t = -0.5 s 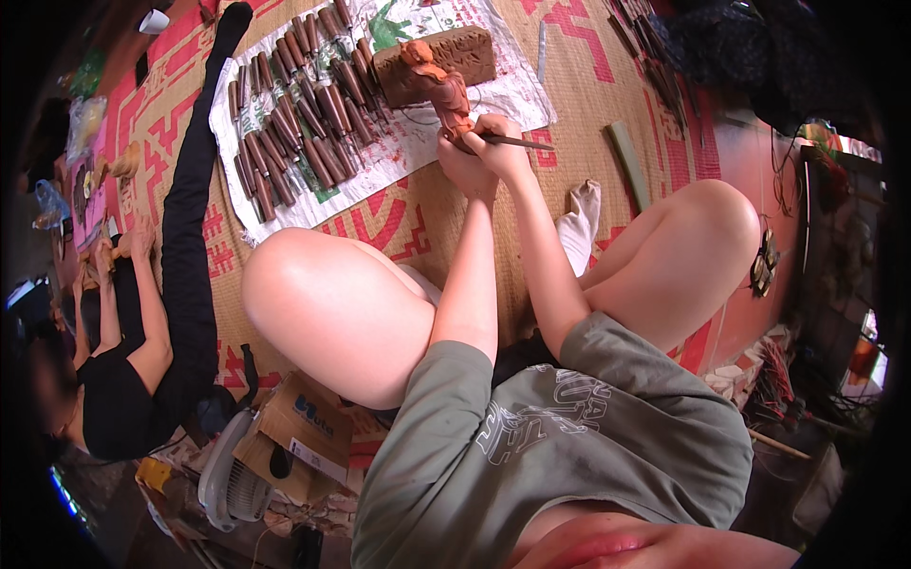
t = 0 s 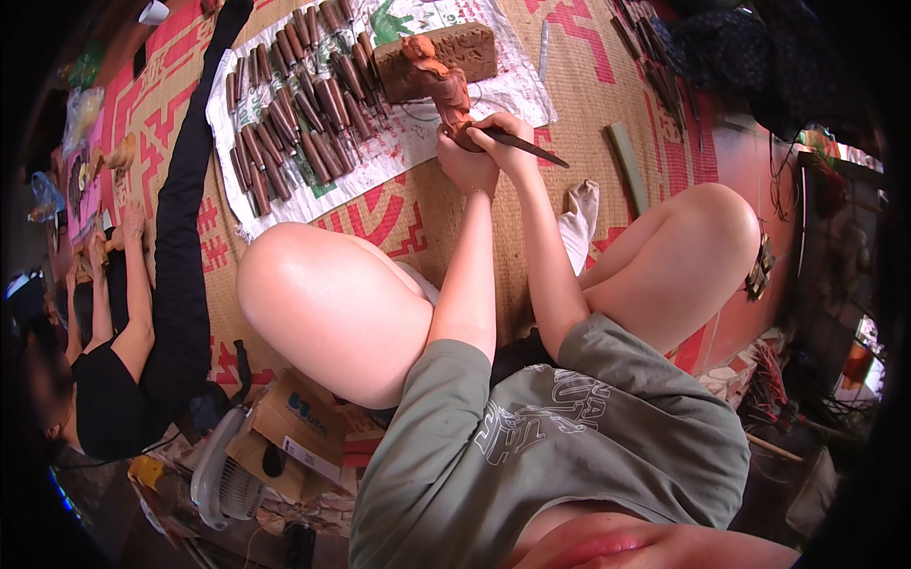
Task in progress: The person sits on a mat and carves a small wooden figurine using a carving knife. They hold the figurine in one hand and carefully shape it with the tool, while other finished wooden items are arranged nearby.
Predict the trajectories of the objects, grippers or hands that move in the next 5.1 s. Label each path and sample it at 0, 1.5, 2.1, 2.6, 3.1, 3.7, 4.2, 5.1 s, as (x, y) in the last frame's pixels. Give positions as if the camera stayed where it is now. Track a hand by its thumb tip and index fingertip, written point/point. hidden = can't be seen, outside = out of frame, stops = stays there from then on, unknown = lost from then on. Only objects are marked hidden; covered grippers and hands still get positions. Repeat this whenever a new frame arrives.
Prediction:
dark carving knife: (522, 145) (521, 143) (519, 134) (524, 138) (527, 131) (534, 134) (534, 131) (523, 142)
right hand: (471, 132)/(478, 127) (467, 132)/(475, 127) (470, 130)/(473, 125) (470, 135)/(475, 128) (489, 121)/(493, 124) (494, 121)/(499, 125) (494, 120)/(499, 126) (490, 129)/(496, 138)

